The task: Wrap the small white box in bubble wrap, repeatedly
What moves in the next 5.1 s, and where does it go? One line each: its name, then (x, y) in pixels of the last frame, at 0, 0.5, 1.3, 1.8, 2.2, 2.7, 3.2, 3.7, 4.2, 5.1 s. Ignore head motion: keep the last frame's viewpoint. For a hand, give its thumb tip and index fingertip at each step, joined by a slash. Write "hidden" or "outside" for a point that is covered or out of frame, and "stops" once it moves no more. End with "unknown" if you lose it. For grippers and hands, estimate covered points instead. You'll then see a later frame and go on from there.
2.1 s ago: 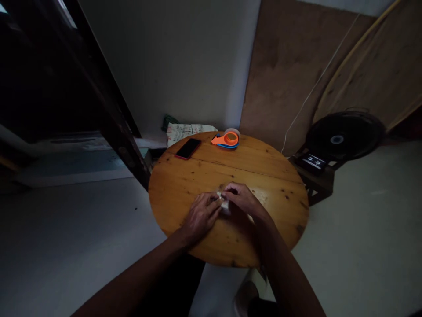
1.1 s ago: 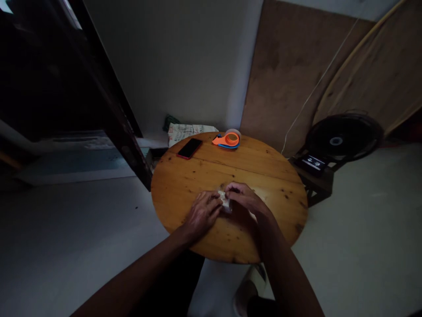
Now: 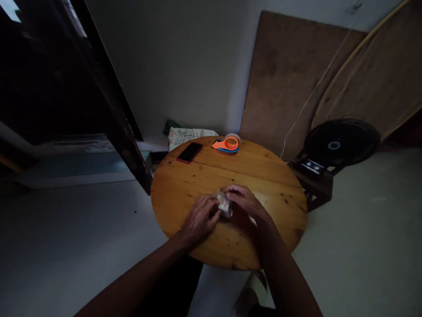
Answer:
left hand: (218, 211)/(220, 206) (218, 211)/(224, 204) (219, 210)/(223, 203) (219, 211)/(223, 206) (218, 211)/(223, 205) (218, 211)/(221, 206) (218, 210)/(221, 207) (218, 210)/(222, 207) (219, 211)/(222, 208) (210, 205)/(213, 202)
right hand: (227, 195)/(225, 195) (227, 190)/(225, 190) (225, 202)/(222, 207) (237, 203)/(232, 203) (226, 209)/(220, 202) (239, 207)/(234, 205) (225, 208)/(221, 202) (225, 210)/(222, 205) (228, 204)/(224, 197) (239, 202)/(234, 199)

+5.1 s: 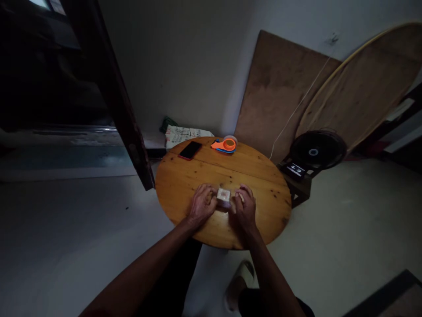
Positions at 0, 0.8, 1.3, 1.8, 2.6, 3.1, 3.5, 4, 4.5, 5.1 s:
bubble wrap sheet: (224, 195) (223, 197) (224, 195) (223, 194) (220, 194) (223, 195) (223, 194) (226, 189) (228, 184) (229, 185)
left hand: (214, 197)/(217, 194) (212, 197)/(216, 196) (219, 204)/(215, 180) (219, 204)/(216, 179) (220, 196)/(218, 181) (218, 198)/(216, 181) (218, 198)/(216, 182) (220, 201)/(216, 180) (219, 201)/(218, 181) (220, 203)/(220, 183)
right hand: (238, 195)/(234, 192) (240, 196)/(237, 192) (239, 194)/(237, 188) (234, 195)/(230, 195) (224, 196)/(222, 198) (242, 176)/(239, 180) (229, 189)/(228, 187) (232, 179)/(230, 180) (236, 171)/(235, 171) (238, 167)/(237, 168)

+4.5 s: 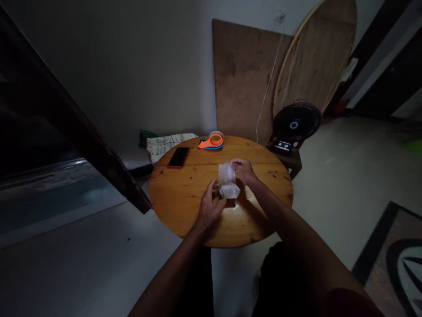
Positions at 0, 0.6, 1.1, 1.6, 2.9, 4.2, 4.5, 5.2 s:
left hand: (224, 199)/(216, 180) (225, 201)/(219, 181) (225, 201)/(217, 179) (226, 200)/(220, 182) (223, 167)/(219, 172) (208, 173)/(207, 171) (209, 172)/(208, 171) (204, 170)/(207, 172)
right hand: (231, 164)/(230, 165) (232, 160)/(231, 161) (223, 179)/(227, 177) (243, 176)/(240, 178) (240, 165)/(239, 168) (243, 167)/(241, 167) stops

